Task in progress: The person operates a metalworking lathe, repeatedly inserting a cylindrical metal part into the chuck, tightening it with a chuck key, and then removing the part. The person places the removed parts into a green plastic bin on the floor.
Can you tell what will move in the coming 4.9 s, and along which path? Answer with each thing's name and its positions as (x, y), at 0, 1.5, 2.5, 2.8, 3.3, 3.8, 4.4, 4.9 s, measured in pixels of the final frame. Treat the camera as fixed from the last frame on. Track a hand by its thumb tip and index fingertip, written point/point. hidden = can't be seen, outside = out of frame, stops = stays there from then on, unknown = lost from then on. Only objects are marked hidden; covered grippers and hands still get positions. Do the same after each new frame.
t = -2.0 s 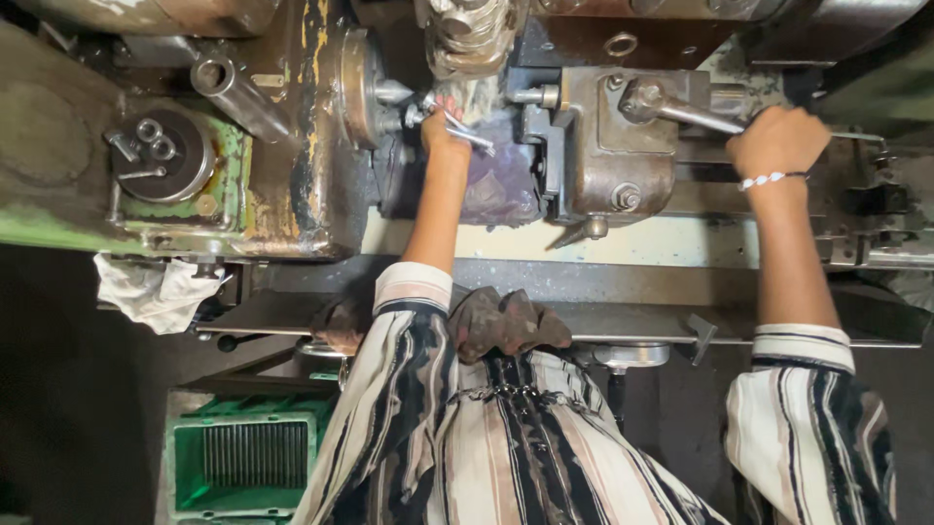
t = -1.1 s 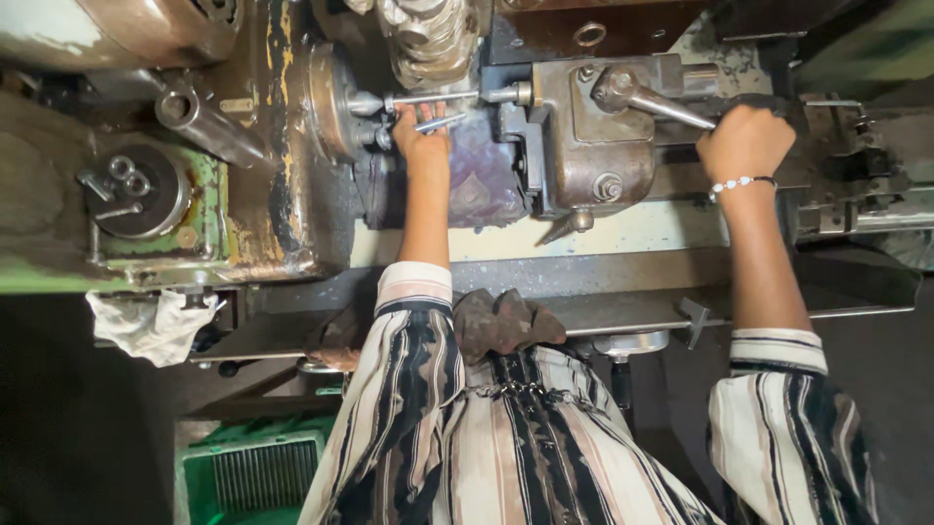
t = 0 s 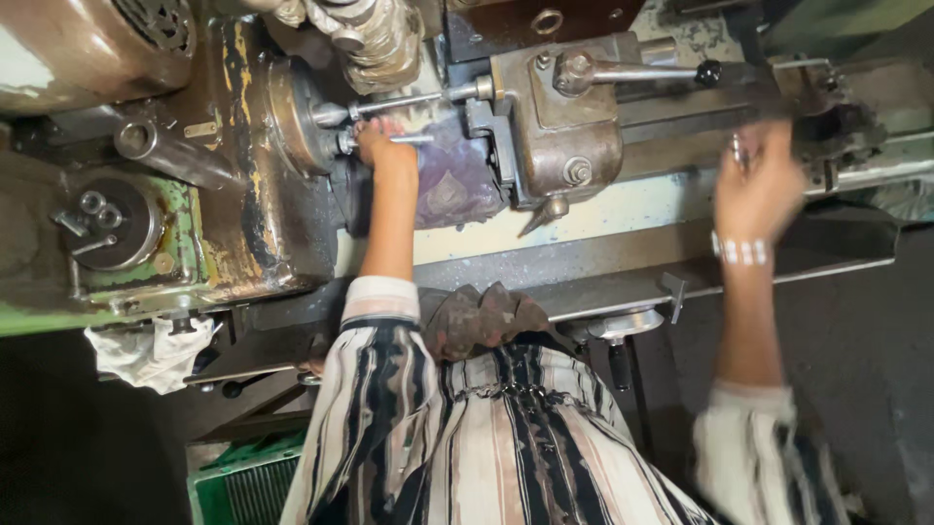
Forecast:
steel shaft: (400, 140) (394, 437) (385, 474) (255, 484) (325, 517) (383, 460) (388, 496) (394, 495)
ring-shaped lathe dog: (346, 141) (352, 405) (267, 454) (248, 464) (322, 513) (380, 456) (415, 466) (424, 460)
flat metal snap gauge: (676, 295) (430, 453) (445, 430) (672, 283) (692, 270) stops
left hand: (361, 113)/(363, 109) (384, 431)/(392, 402) (325, 448)/(349, 440) (262, 477)/(273, 475) (331, 485)/(348, 499) (388, 435)/(396, 452) (410, 460)/(405, 475) (418, 463)/(411, 474)
right hand: (727, 147)/(747, 147) (457, 443)/(439, 441) (463, 414)/(452, 408) (661, 291)/(668, 284) (663, 266)/(661, 263) (448, 399)/(446, 403) (430, 424)/(427, 438) (442, 422)/(440, 434)

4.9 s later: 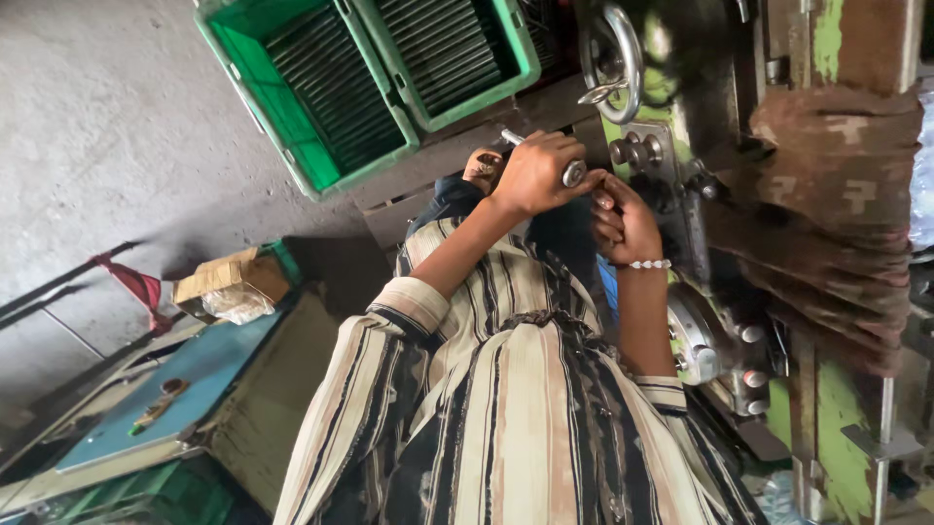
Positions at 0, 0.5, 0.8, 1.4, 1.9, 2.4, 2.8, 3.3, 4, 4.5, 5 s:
steel shaft: (534, 152) (536, 162) (562, 156) hidden hidden hidden hidden hidden hidden hidden hidden
steel shaft: hidden hidden hidden hidden hidden hidden (327, 127) (345, 130) (626, 201) (865, 328) (903, 331)
ring-shaped lathe dog: (574, 174) (585, 194) (573, 149) hidden hidden hidden hidden hidden (685, 318) outside outside
left hand: (601, 181)/(574, 170) (588, 191)/(571, 186) (599, 151)/(582, 174) unknown
right hand: (611, 178)/(596, 180) (597, 186)/(602, 214) (612, 167)/(602, 183) (723, 262)/(729, 269) (724, 285)/(731, 287) (731, 311)/(737, 318) (769, 335)/(774, 329) (814, 349)/(809, 337) (700, 323)/(702, 323) (895, 389)/(932, 407) (925, 428)/outside

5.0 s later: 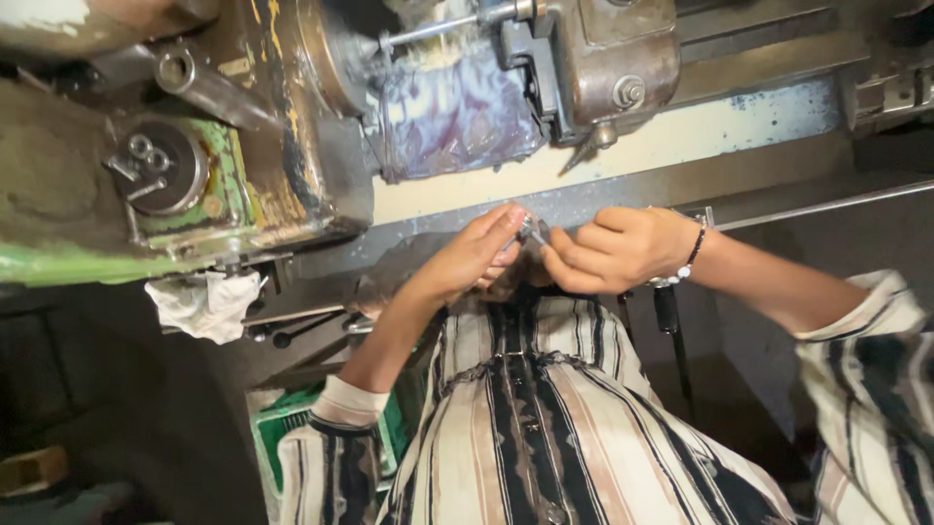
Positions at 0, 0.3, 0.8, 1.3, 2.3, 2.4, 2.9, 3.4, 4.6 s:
tailstock lever with black knob: hidden outside outside outside outside outside (714, 12) (714, 13) (703, 15)
steel shaft: (432, 29) (432, 29) (432, 29) (432, 29) (432, 29) (432, 29) (450, 38) (451, 74) (437, 61)
steel shaft: (505, 245) (518, 238) (477, 292) (469, 215) (515, 150) (516, 165) (455, 73) (442, 66) (438, 42)
ring-shaped lathe dog: (530, 226) (521, 236) (540, 323) (463, 155) (514, 127) (525, 98) (402, 64) (406, 55) (393, 51)
ring-shaped lathe dog: (385, 44) (385, 44) (385, 44) (385, 44) (385, 44) (385, 44) (385, 44) (406, 45) (394, 63)
small metal tightening key: hidden (570, 241) hidden hidden (575, 140) (638, 112) hidden hidden hidden
left hand: (513, 214)/(524, 233) (529, 255)/(525, 211) (551, 343)/(549, 307) (480, 159)/(486, 163) (554, 129)/(544, 156) (542, 110)/(523, 138) (434, 38)/(434, 39) (423, 44)/(416, 45) (399, 49)/(406, 48)
right hand: (566, 260)/(554, 249) (586, 245)/(567, 238) (540, 316)/(543, 325) (535, 190)/(553, 174) (581, 137)/(602, 155) (640, 100)/(639, 116) (752, 40)/(774, 38) (766, 29)/(781, 28) (739, 36)/(763, 23)

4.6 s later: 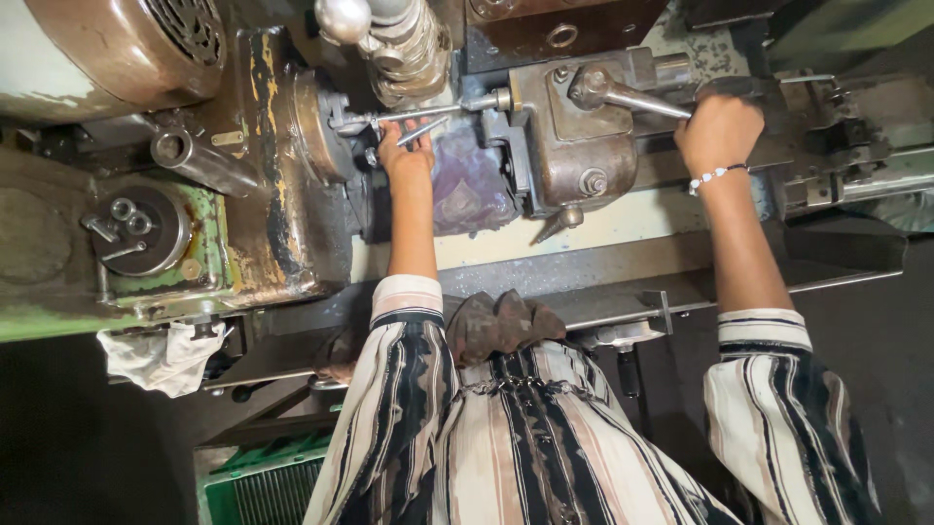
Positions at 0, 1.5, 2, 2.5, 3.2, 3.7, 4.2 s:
steel shaft: (414, 134) outside outside outside outside outside (354, 518)
ring-shaped lathe dog: (372, 155) outside outside outside outside outside (347, 519)
flat metal snap gauge: (660, 309) (460, 486) (454, 462) (440, 470) (536, 392) (703, 265) (741, 246)
small metal tightening key: hidden hidden (483, 456) (477, 478) hidden hidden hidden
left hand: (380, 119)/(386, 118) (410, 400)/(463, 382) (432, 433)/(425, 408) (347, 470)/(372, 462) (384, 459)/(396, 442) (359, 501)/(361, 509) (398, 460)/(397, 464)
right hand: (686, 114)/(706, 104) (496, 459)/(471, 445) (470, 446)/(456, 439) (470, 453)/(446, 451) (537, 396)/(517, 396) (695, 303)/(702, 291) (607, 264)/(616, 258)

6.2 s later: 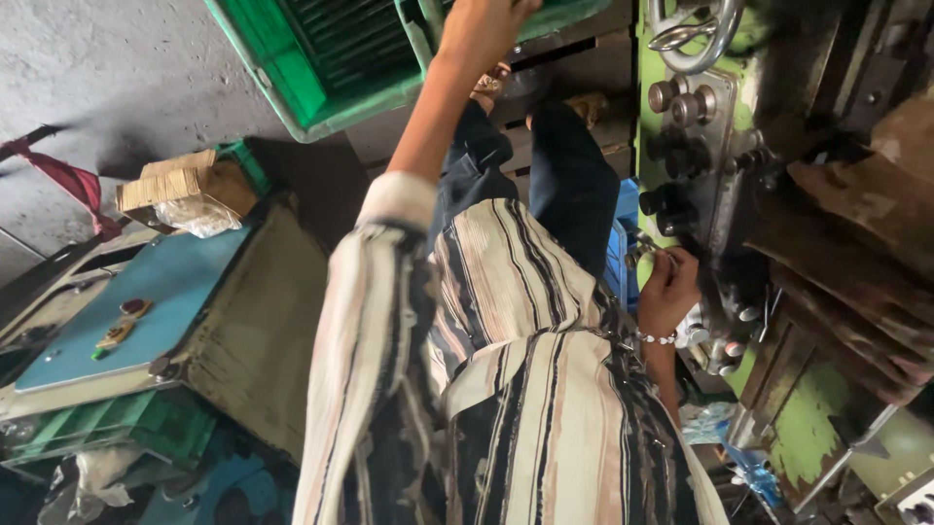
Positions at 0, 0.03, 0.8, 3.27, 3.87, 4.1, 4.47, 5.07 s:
steel shaft: hidden hidden hidden (329, 50) (781, 284) (894, 327) outside outside
ring-shaped lathe dog: (642, 246) (642, 243) (657, 260) hidden (814, 312) (895, 336) outside outside
small metal tightening key: hidden hidden hidden hidden (787, 350) (846, 377) (899, 379) outside
left hand: (501, 6)/(497, 1) (501, 6)/(497, 1) (332, 35)/(336, 15) (362, 30)/(330, 37) (803, 287)/(789, 279) (917, 345)/(897, 325) outside outside
right hand: (664, 252)/(669, 250) (661, 252)/(666, 250) (674, 278)/(677, 280) unknown

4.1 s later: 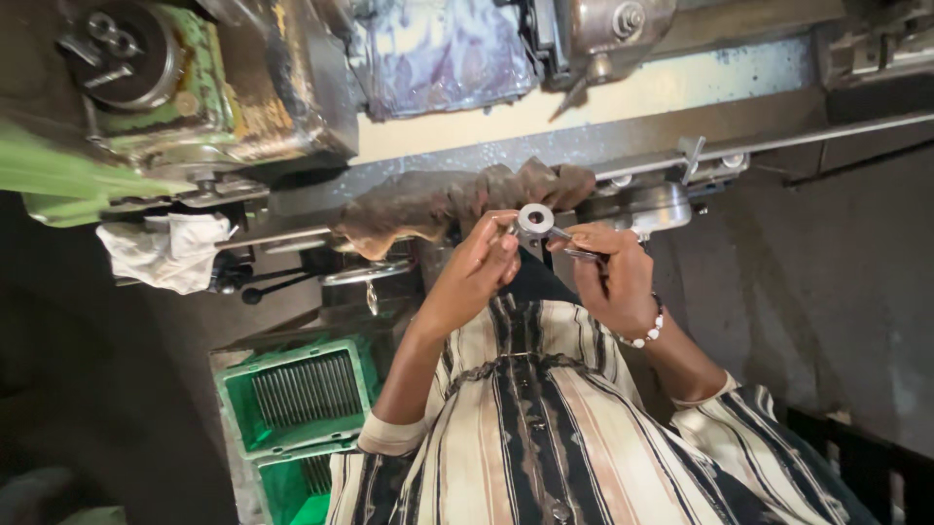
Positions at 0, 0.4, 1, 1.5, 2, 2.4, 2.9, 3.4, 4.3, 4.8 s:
steel shaft: hidden hidden outside outside outside outside outside outside (432, 13) outside
steel shaft: (505, 245) (485, 233) (462, 232) (481, 233) (467, 190) (468, 212) (472, 182) (472, 152) (432, 24) outside
ring-shaped lathe dog: hidden hidden outside outside outside outside outside outside outside (377, 8)
ring-shaped lathe dog: (536, 220) (492, 216) (460, 187) (510, 229) (472, 169) (472, 143) (467, 149) (471, 127) outside outside
small metal tightening key: (582, 254) (540, 257) (516, 212) (543, 181) (568, 152) (515, 163) (556, 177) (553, 187) hidden hidden
left hand: (516, 235)/(528, 216) (488, 227)/(508, 207) (444, 189)/(475, 174) (524, 258)/(506, 205) (482, 197)/(479, 173) (442, 135)/(484, 164) (523, 179)/(502, 175) (512, 147)/(500, 160) outside outside
right hand: (576, 248)/(576, 240) (536, 250)/(549, 236) (527, 221)/(532, 209) (529, 204)/(524, 227) (569, 154)/(572, 171) (516, 176)/(530, 154) (546, 169)/(573, 156) (549, 158)/(583, 191) outside outside

